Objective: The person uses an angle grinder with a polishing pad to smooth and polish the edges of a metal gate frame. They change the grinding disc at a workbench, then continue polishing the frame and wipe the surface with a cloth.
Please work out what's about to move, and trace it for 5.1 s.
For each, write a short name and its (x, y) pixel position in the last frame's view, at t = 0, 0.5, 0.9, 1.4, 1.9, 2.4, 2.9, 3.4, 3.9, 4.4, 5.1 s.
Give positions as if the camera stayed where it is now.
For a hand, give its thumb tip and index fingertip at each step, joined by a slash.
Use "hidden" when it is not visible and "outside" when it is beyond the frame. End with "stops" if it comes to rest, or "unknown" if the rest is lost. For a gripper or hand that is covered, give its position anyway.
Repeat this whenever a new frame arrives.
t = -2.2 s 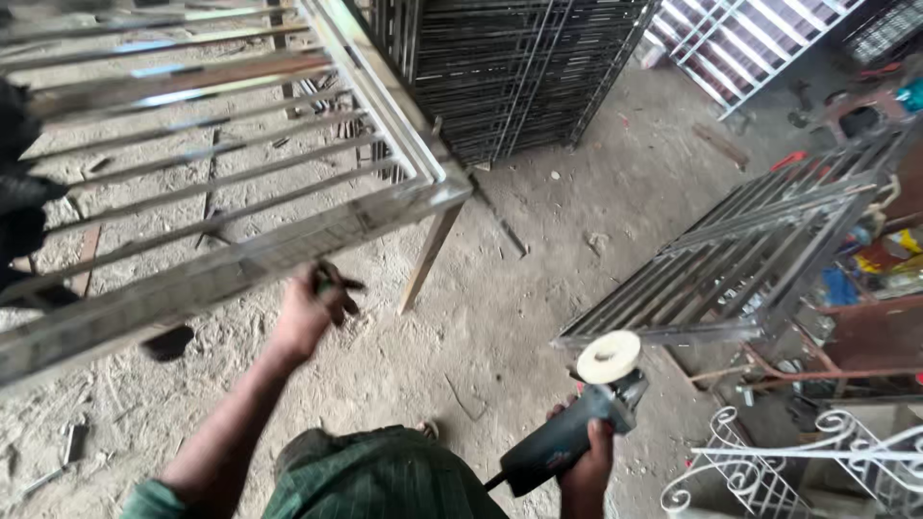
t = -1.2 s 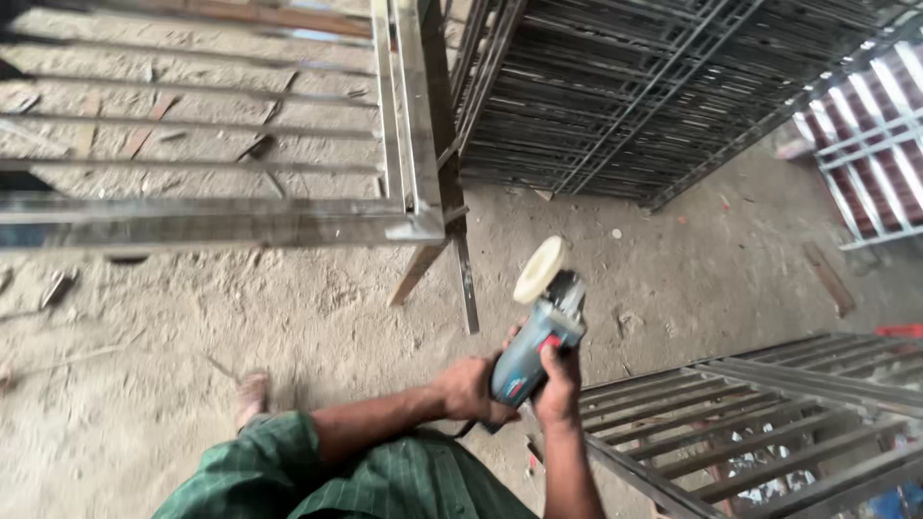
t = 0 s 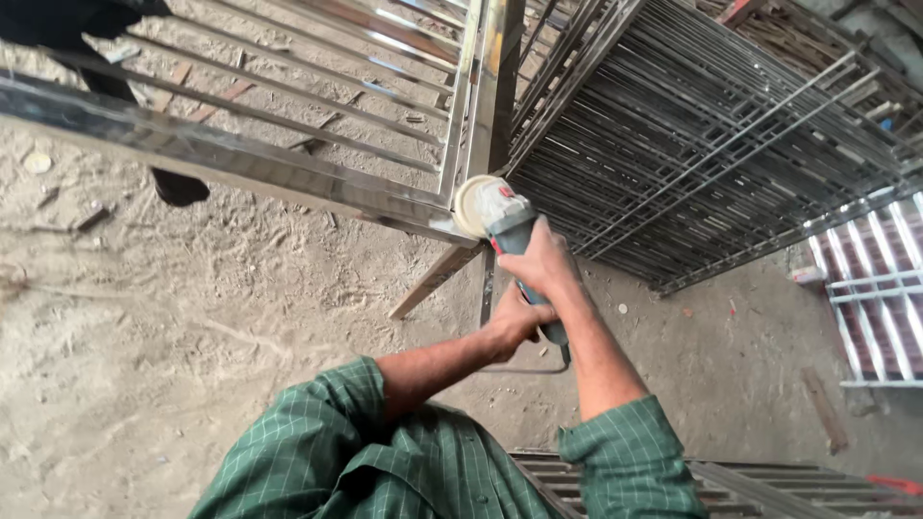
blue angle grinder with polishing pad: (515, 245) (518, 226) (508, 237) (513, 236) (519, 244) (506, 227) (488, 239) (509, 251) (479, 256) (478, 250) (396, 298)
left hand: (561, 313)/(542, 290) (574, 287)/(558, 274) (571, 288)/(552, 271) (571, 299)/(554, 280) (575, 310)/(554, 289) (559, 304)/(540, 283) (552, 306)/(535, 292) (544, 329)/(534, 313) (520, 340)/(511, 317) (508, 341)/(502, 323) (364, 365)/(356, 317)
right hand: (504, 259)/(538, 220) (505, 243)/(540, 202) (505, 249)/(535, 199) (503, 250)/(538, 206) (508, 264)/(539, 226) (494, 255)/(531, 208) (487, 259)/(521, 209) (490, 267)/(537, 230) (466, 272)/(520, 238) (461, 272)/(513, 241) (369, 310)/(388, 290)

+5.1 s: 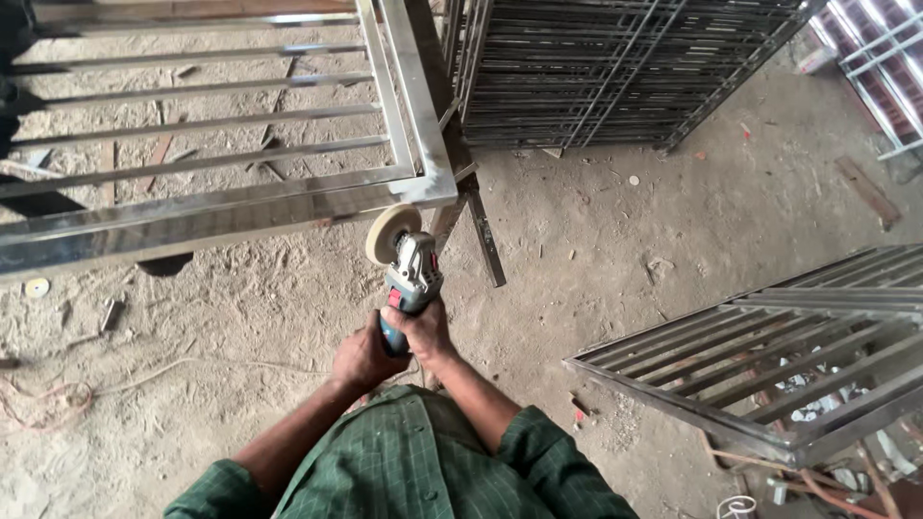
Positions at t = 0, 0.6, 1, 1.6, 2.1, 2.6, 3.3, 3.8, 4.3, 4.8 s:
blue angle grinder with polishing pad: (405, 285) (417, 276) (415, 273) (397, 282) (403, 282) (418, 279) (545, 241) (538, 246) (539, 232) (536, 232)
left hand: (406, 357)/(379, 316) (377, 331)/(365, 294) (374, 334)/(363, 296) (372, 336)/(357, 312) (372, 337)/(357, 311) (385, 341)/(370, 309) (577, 315)/(542, 304) (592, 293)/(554, 309) (594, 273)/(555, 295) (589, 281)/(550, 303)
right hand: (384, 312)/(394, 283) (397, 291)/(403, 268) (397, 292)/(398, 271) (385, 302)/(387, 277) (389, 299)/(390, 275) (401, 298)/(403, 277) (557, 250)/(530, 249) (553, 241)/(522, 253) (547, 224)/(523, 242) (552, 227)/(524, 241)

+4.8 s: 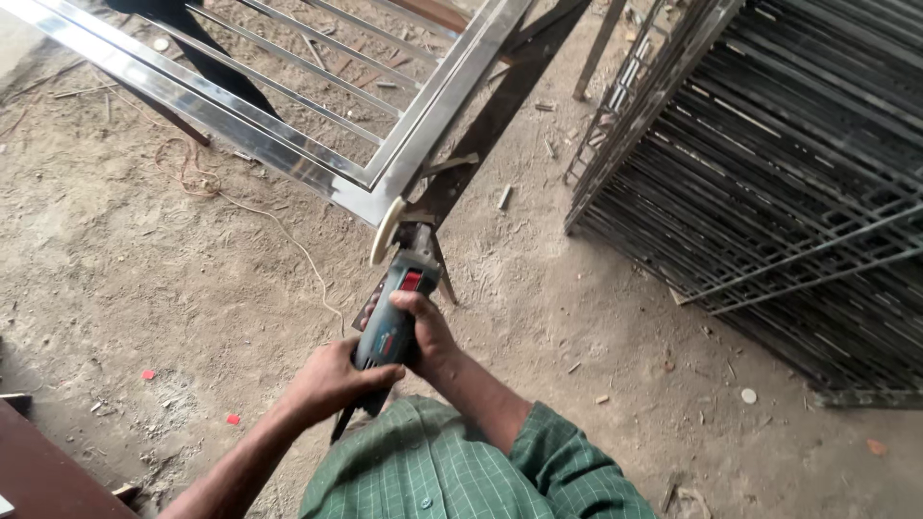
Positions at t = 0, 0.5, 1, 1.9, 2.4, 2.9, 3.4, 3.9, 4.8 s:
blue angle grinder with polishing pad: (398, 300) (390, 314) (399, 304) (510, 372) (512, 373) (517, 365) (511, 359) (505, 353) (510, 361)
green polishing compound block: hidden hidden hidden (342, 201) (362, 193) hidden hidden hidden (347, 180)
left hand: (395, 382)/(369, 370) (393, 387)/(371, 374) (396, 380)/(375, 374) (347, 215)/(342, 185) (364, 193)/(372, 196) (385, 181)/(383, 188) (362, 187)/(369, 203) (383, 192)/(383, 203) (334, 168)/(354, 167)
right hand: (392, 304)/(379, 298) (389, 314)/(371, 307) (397, 307)/(378, 303) (522, 364)/(528, 337) (527, 362)/(527, 337) (529, 353)/(535, 328) (522, 349)/(534, 322) (514, 342)/(519, 317) (521, 348)/(520, 327)

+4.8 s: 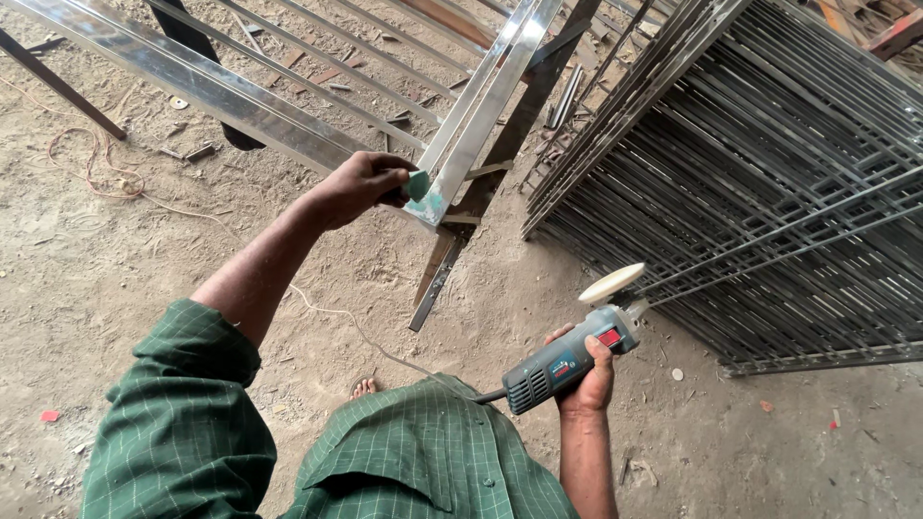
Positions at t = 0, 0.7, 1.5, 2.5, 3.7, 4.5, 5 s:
blue angle grinder with polishing pad: (574, 353) (568, 345) (567, 342) (596, 329) (597, 320) (597, 317) (609, 319)
green polishing compound block: (415, 186) (428, 205) hidden (417, 226) (397, 216) (420, 210) (436, 203)
left hand: (408, 174)/(419, 173) (424, 197)/(438, 207) (414, 192)/(416, 197) (416, 227)/(408, 220) (411, 222)/(406, 216) (425, 216)/(415, 206) (438, 202)/(436, 208)
right hand: (590, 340)/(575, 323) (585, 332)/(575, 314) (581, 328)/(571, 309) (609, 317)/(598, 299) (606, 304)/(589, 292) (608, 302)/(588, 290) (621, 304)/(604, 292)

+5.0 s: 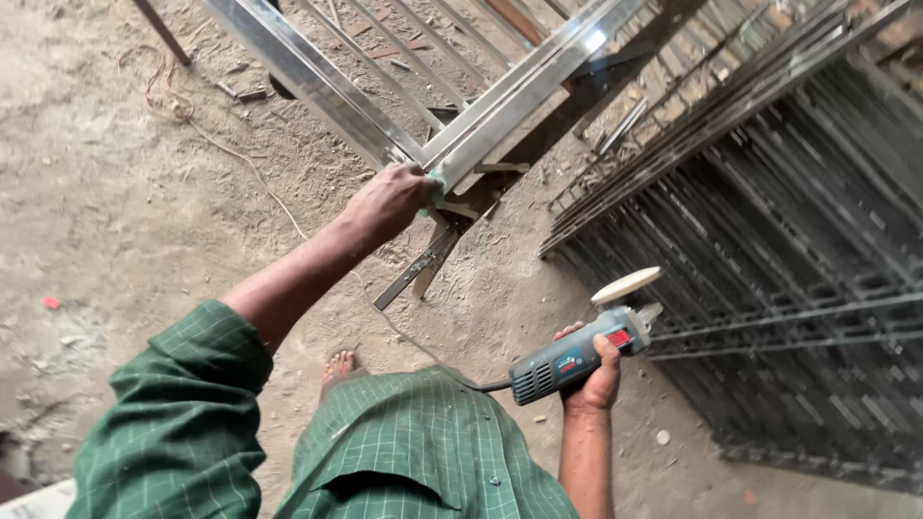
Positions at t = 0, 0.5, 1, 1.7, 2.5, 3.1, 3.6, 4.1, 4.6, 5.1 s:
blue angle grinder with polishing pad: (583, 350) (577, 356) (578, 388) (583, 401) (590, 404) (586, 390) (576, 388) (506, 395) (356, 452) (285, 420)
green polishing compound block: (434, 183) hidden hidden hidden hidden (394, 126) (402, 183) (408, 231) stops
left hand: (435, 183)/(433, 189) (435, 212)/(440, 207) (442, 207)/(449, 196) (444, 206)/(451, 192) (475, 192)/(465, 175) (419, 166)/(417, 172) (380, 112)/(379, 108) (255, 141)/(255, 140) (280, 297)/(290, 295) (290, 258)/(297, 260)
right hand: (599, 338)/(587, 321) (594, 346)/(582, 328) (599, 382)/(581, 364) (602, 395)/(584, 375) (610, 398)/(595, 377) (605, 385)/(592, 364) (594, 378)/(581, 359) (520, 391)/(520, 373) (373, 452)/(381, 437) (298, 421)/(311, 411)

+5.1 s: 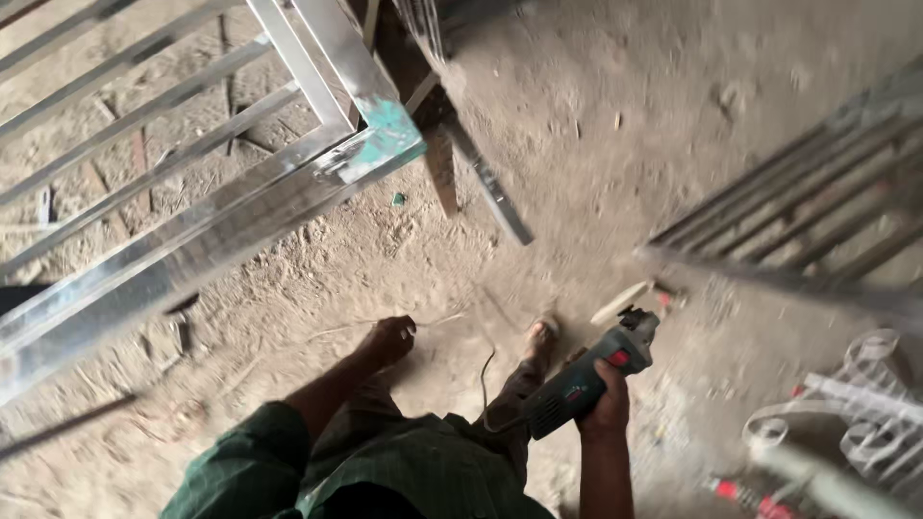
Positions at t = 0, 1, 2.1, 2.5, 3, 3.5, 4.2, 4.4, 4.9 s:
blue angle grinder with polishing pad: (594, 375) (537, 357) (572, 397) (622, 435) (585, 431) (609, 371) (670, 297) (663, 295) (658, 300)
green polishing compound block: (398, 199) (397, 201) (410, 308) (420, 385) (323, 303) (310, 207) (374, 144) (389, 117) (399, 120)
left hand: (409, 336)/(413, 329) (397, 205)/(397, 188) (447, 305)/(449, 296) (437, 372)/(444, 356) (330, 327)/(337, 274) (305, 227)/(320, 190) (389, 126)/(394, 145) (380, 110)/(390, 144) (408, 114)/(404, 132)
right hand: (601, 363)/(590, 348) (530, 344)/(533, 331) (566, 371)/(567, 356) (594, 420)/(593, 397) (593, 428)/(593, 395) (621, 363)/(621, 335) (681, 282)/(667, 265) (671, 285)/(654, 269) (669, 292)/(654, 272)

